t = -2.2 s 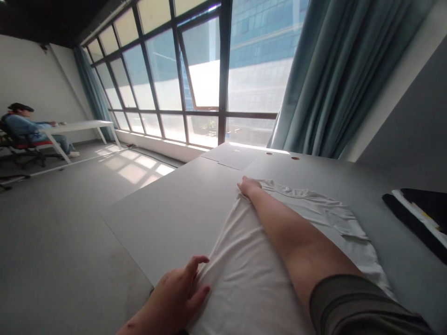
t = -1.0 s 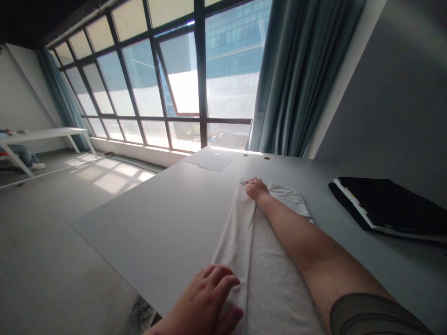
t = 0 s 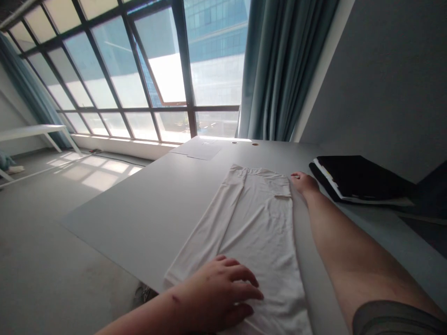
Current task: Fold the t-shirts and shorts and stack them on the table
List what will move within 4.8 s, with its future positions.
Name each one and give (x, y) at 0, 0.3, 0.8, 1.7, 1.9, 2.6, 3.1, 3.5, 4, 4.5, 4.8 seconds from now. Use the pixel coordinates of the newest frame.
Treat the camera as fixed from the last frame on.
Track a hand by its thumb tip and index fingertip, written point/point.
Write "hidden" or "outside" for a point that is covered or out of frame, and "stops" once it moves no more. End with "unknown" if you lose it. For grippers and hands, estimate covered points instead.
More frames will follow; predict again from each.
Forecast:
white t-shirt: (251, 228) (257, 231) (257, 230) (238, 234) (244, 234) (239, 240) (241, 242) (245, 250) (245, 235) (245, 233) (245, 239)
left hand: (252, 316)/(262, 303) outside outside (221, 299)/(224, 301) (238, 313)/(239, 314) (194, 258)/(204, 248) (192, 267)/(212, 270) (208, 289)/(209, 291) (217, 242)/(213, 242) (226, 211)/(229, 208) (233, 178)/(234, 174)
right hand: (292, 179)/(291, 177) (284, 184)/(282, 182) (285, 175)/(285, 176) (251, 180)/(252, 175) (257, 178)/(259, 174) (280, 307)/(254, 300) (268, 319)/(250, 309) outside (276, 259)/(281, 265) (274, 223)/(269, 219) (262, 181)/(260, 179)

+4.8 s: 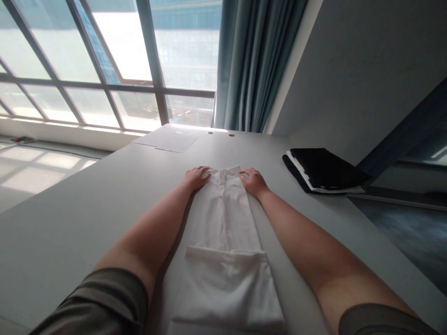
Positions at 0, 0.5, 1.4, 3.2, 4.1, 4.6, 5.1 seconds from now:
left hand: (210, 174)/(211, 169) (210, 171)/(209, 166) (235, 186)/(228, 182) (239, 181)/(240, 183) (216, 173)/(215, 167) (210, 168)/(207, 159) unknown
right hand: (241, 177)/(238, 174) (239, 165)/(237, 166) (236, 175)/(232, 174) (235, 162)/(234, 158) (225, 174)/(224, 169) (237, 170)/(242, 172) (240, 161)/(242, 160)

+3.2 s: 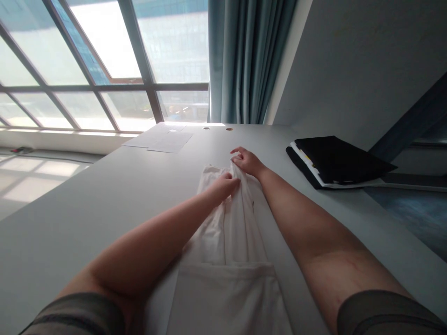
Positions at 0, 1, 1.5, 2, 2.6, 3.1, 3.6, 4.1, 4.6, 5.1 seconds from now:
white t-shirt: (229, 249) (225, 246) (226, 246) (225, 243) (223, 265) (222, 267) (223, 266) (223, 250) (222, 252) (224, 248)
left hand: (238, 182)/(239, 184) (212, 173)/(211, 167) (205, 168)/(202, 158) unknown
right hand: (232, 160)/(231, 155) (223, 173)/(221, 167) (236, 168)/(241, 170) (237, 158)/(240, 157) (257, 216)/(249, 214) (256, 222)/(249, 225) (252, 214)/(247, 218) (245, 215)/(242, 212) (245, 220)/(246, 221) (229, 204)/(231, 186)

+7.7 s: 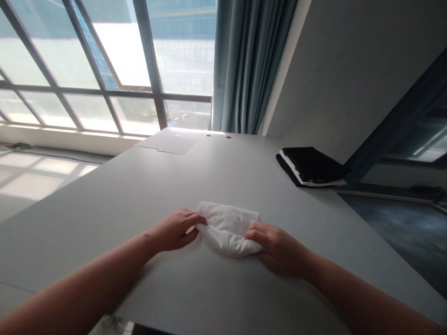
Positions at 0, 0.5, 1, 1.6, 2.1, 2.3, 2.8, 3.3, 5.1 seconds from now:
white t-shirt: (229, 230) (235, 249) (235, 249) (235, 249) (235, 246) (238, 247) (238, 237) (234, 239) (313, 160)
left hand: (196, 232)/(206, 228) (205, 223)/(207, 217) (204, 217)/(208, 215) (218, 227)/(221, 210) (221, 223)/(222, 217) (239, 222)/(235, 216) (236, 208)/(229, 214) (234, 207)/(229, 213) (226, 206)/(223, 210)
right hand: (263, 250)/(246, 243) (258, 225)/(254, 215) (256, 219)/(248, 210) (246, 233)/(240, 214) (253, 226)/(252, 221) (256, 225)/(258, 216) (260, 219)/(251, 213) (257, 226)/(245, 217) (310, 170)/(333, 163)

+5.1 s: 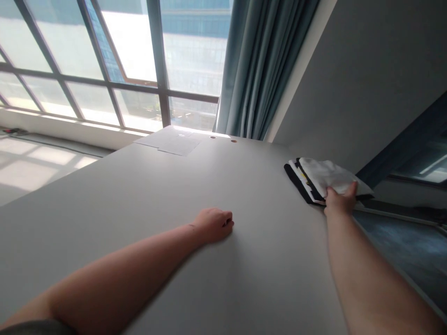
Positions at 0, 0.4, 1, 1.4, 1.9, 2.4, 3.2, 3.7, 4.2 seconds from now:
left hand: (231, 223)/(227, 226) (231, 223)/(228, 225) (229, 223)/(233, 221) (237, 230)/(241, 216) (226, 217)/(227, 204) unknown
right hand: (327, 187)/(354, 182) (333, 195)/(328, 193) (272, 210)/(267, 204) (256, 238)/(249, 218) (257, 237)/(250, 218) (257, 237)/(250, 218) stops

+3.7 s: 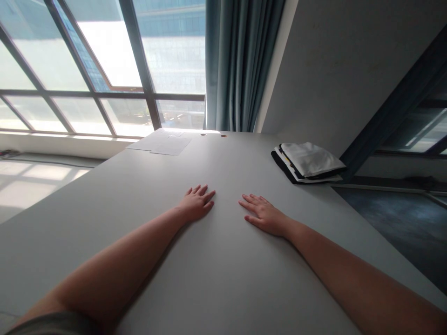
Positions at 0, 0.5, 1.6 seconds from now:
right hand: (245, 217)/(238, 202) (246, 215)/(239, 201) (292, 176)/(293, 182)

